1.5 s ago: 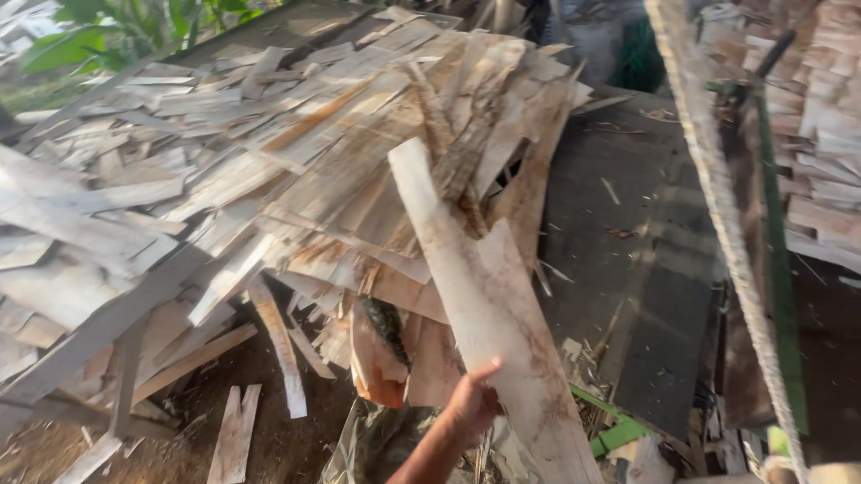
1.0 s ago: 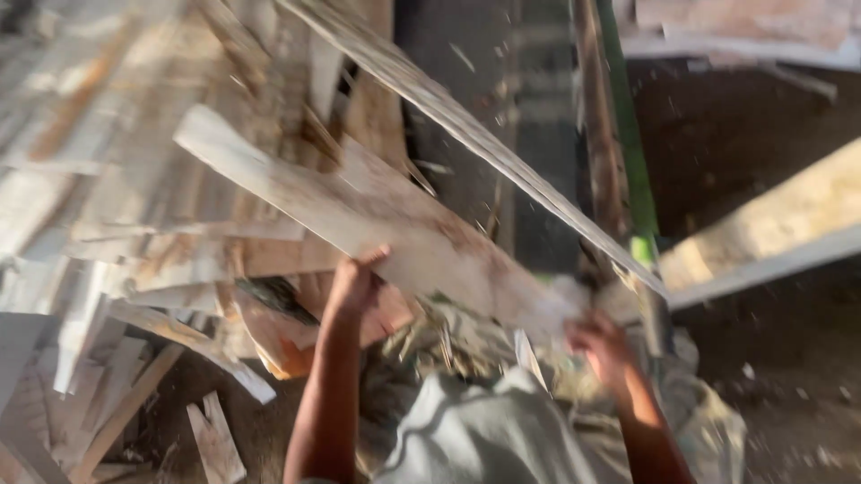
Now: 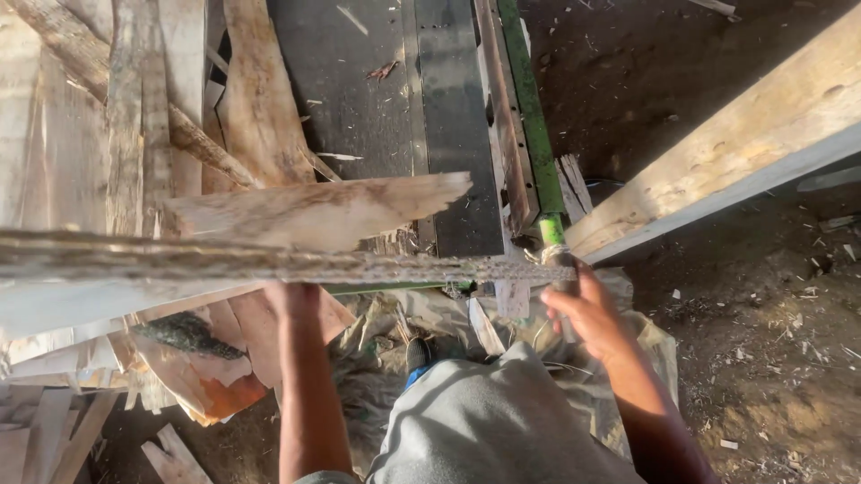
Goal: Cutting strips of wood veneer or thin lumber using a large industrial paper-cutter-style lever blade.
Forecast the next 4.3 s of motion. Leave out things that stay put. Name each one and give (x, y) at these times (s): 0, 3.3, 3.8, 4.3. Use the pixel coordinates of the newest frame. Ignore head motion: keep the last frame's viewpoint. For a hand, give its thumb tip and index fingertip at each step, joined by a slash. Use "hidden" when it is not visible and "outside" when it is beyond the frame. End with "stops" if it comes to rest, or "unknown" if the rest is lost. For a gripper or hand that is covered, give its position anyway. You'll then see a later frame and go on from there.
pale notched veneer sheet: (256, 235) (389, 197) (445, 164) (410, 153)
green lever blade with handle: (521, 108) hidden hidden (507, 82)
left hand: (296, 253)/(291, 243) (355, 317)/(360, 306) (462, 290)/(459, 281) (455, 269)/(446, 253)

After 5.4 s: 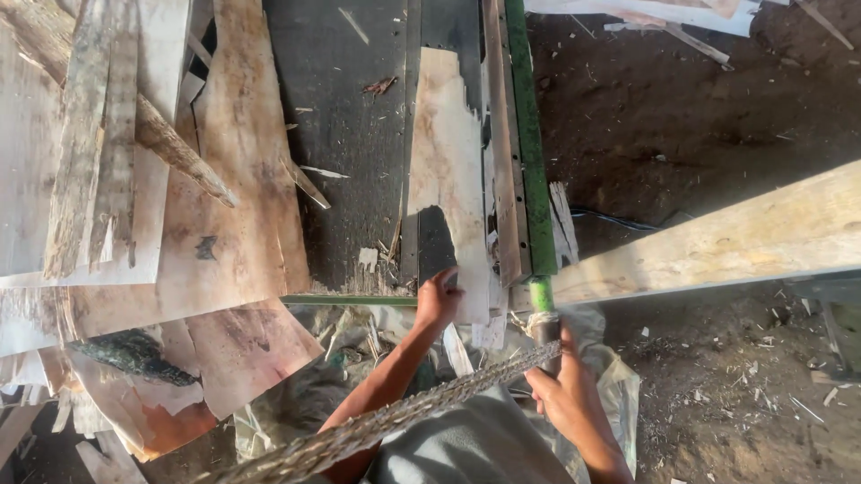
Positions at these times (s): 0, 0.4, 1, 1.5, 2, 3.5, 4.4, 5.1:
pale notched veneer sheet: (448, 168) (456, 142) (459, 136) (458, 136) (444, 133) (335, 191) (340, 216) (17, 290)
green lever blade with handle: (519, 134) (518, 138) (516, 143) (502, 155) (510, 147) (435, 157) (438, 231) hidden
left hand: (462, 294)/(458, 267) (470, 254)/(463, 231) (473, 243)/(466, 221) (472, 243)/(469, 223) (475, 247)/(467, 230) (362, 317)/(356, 318) (376, 352)/(375, 330) (264, 461)/(248, 439)
right hand: (527, 366)/(549, 319) (525, 363)/(552, 311) (525, 364)/(551, 317) (503, 354)/(521, 328) (512, 357)/(532, 324) (517, 378)/(528, 338) (521, 364)/(525, 340) (438, 363)/(434, 353)

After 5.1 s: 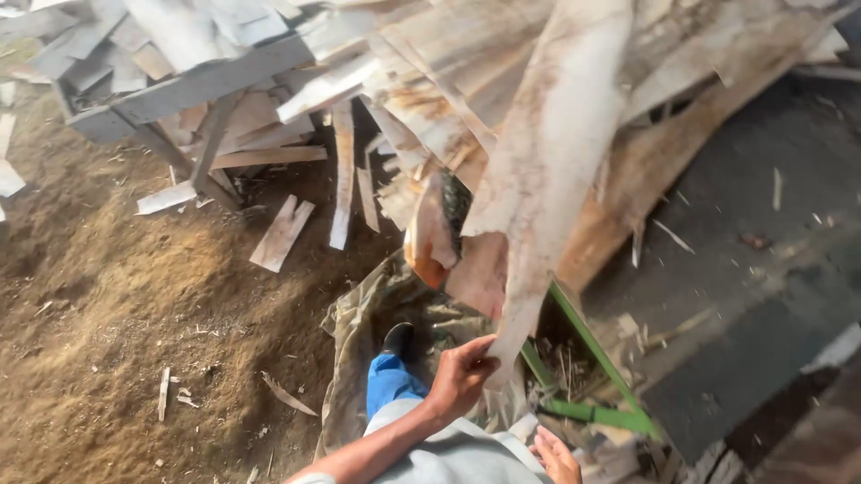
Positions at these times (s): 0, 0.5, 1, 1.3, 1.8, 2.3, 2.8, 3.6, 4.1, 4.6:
pale notched veneer sheet: (552, 148) outside hidden hidden hidden hidden hidden hidden hidden hidden
long split veneer strip: (615, 84) (615, 84) (615, 84) (615, 84) (615, 84) (608, 90) (574, 146) (599, 226) (674, 342) (693, 357)
left hand: (498, 365)/(503, 341) (346, 81)/(361, 78) (446, 162)/(442, 150) (436, 229)/(434, 199) (435, 207)/(427, 188) (421, 199)/(423, 193) (484, 231)/(487, 231) (530, 266)/(528, 258) (559, 397)/(568, 390) (573, 413)/(574, 411)

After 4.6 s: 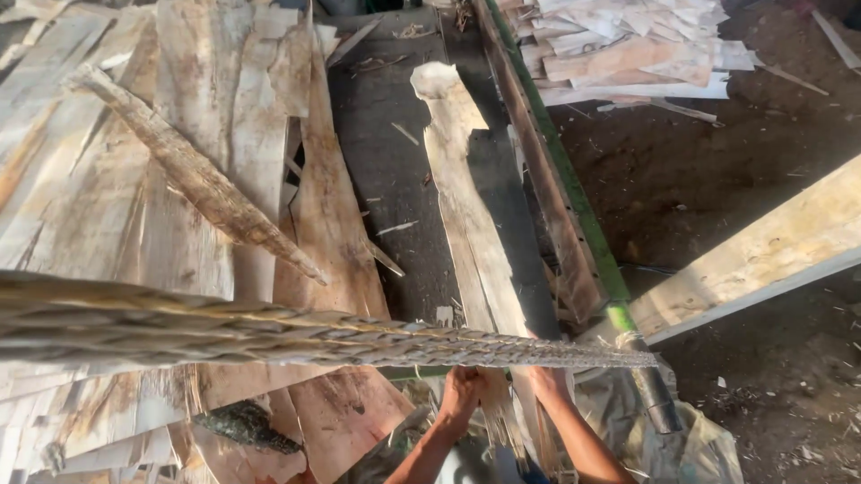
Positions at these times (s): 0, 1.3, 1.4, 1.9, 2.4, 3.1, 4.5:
green lever blade with handle: (554, 168) (547, 172) (549, 178) (552, 202) (552, 208) (558, 213) (555, 228)
long split veneer strip: (478, 255) (359, 301) (340, 305) (365, 306) (364, 300) (368, 275) (399, 227)
left hand: (482, 380)/(483, 376) outside (253, 464)/(248, 456) (361, 347)/(327, 325) (306, 363)/(306, 344) (418, 272)/(427, 253) (393, 194)/(382, 174)
right hand: (530, 353)/(530, 337) (605, 397)/(601, 351) (606, 396)/(605, 357) (604, 402)/(601, 369) (593, 399)/(597, 357) (599, 413)/(610, 363) (587, 404)/(605, 363)

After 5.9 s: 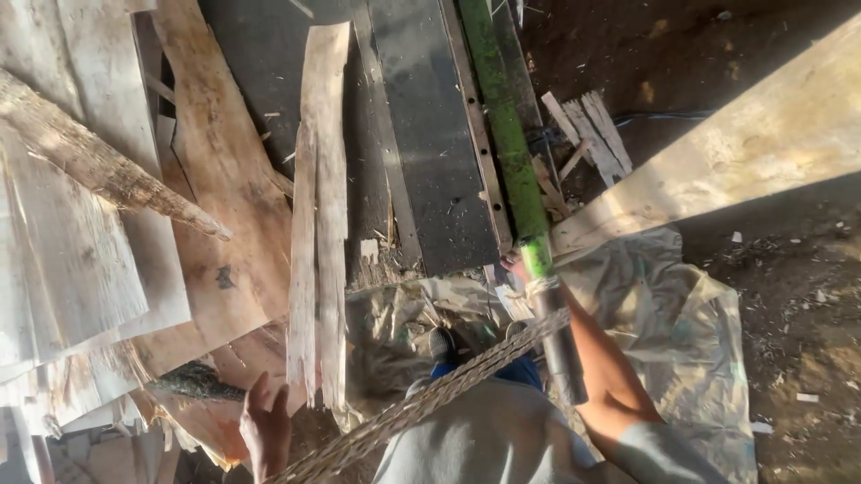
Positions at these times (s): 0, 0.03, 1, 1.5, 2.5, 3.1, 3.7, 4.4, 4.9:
green lever blade with handle: (495, 108) (495, 108) (495, 108) (495, 108) (521, 83) (529, 110) (525, 85) (516, 82) (537, 73)
short veneer piece with brown streaks: hidden hidden outside (394, 59) (443, 132) (438, 132) (413, 136) (445, 129) (443, 129)
left hand: (285, 386)/(264, 373) (290, 391)/(268, 378) (393, 270)/(372, 240) (403, 183)/(398, 172) (451, 199)/(445, 195) (445, 207)/(443, 207) (462, 192)/(435, 176) (448, 190)/(422, 165) (448, 188)/(419, 169)
right hand: (526, 248)/(509, 251) (525, 247)/(509, 250) (631, 19)/outside (493, 148)/(504, 99) (549, 307)/(564, 268) (544, 310)/(559, 280) (546, 304)/(565, 268) (547, 306)/(558, 271) (560, 298)/(571, 259)

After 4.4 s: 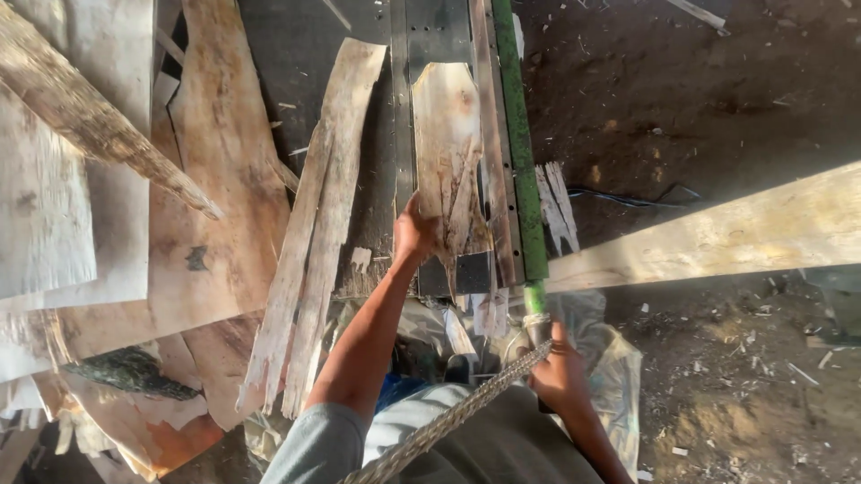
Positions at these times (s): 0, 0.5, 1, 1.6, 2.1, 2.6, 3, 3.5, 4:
green lever blade with handle: (509, 134) (503, 137) (486, 149) (491, 151) (482, 148) (481, 148) (495, 156) (490, 155) (476, 142)
short veneer piece with brown streaks: (448, 161) (444, 161) (442, 164) (320, 242) (338, 214) (365, 189) (374, 189) (361, 212) (363, 221)
left hand: (438, 219)/(418, 190) (436, 217)/(411, 192) (436, 225)/(421, 206) (328, 244)/(341, 242) (356, 225)/(355, 223) (378, 203)/(376, 203) (383, 208)/(379, 207) (355, 228)/(355, 223) (363, 246)/(361, 236)
right hand: (522, 351)/(536, 320) (546, 347)/(558, 311) (499, 352)/(513, 336) (510, 352)/(530, 338) (508, 354)/(526, 324) (518, 350)/(531, 321) (511, 351)/(525, 328) (509, 359)/(525, 348) (499, 353)/(515, 343)

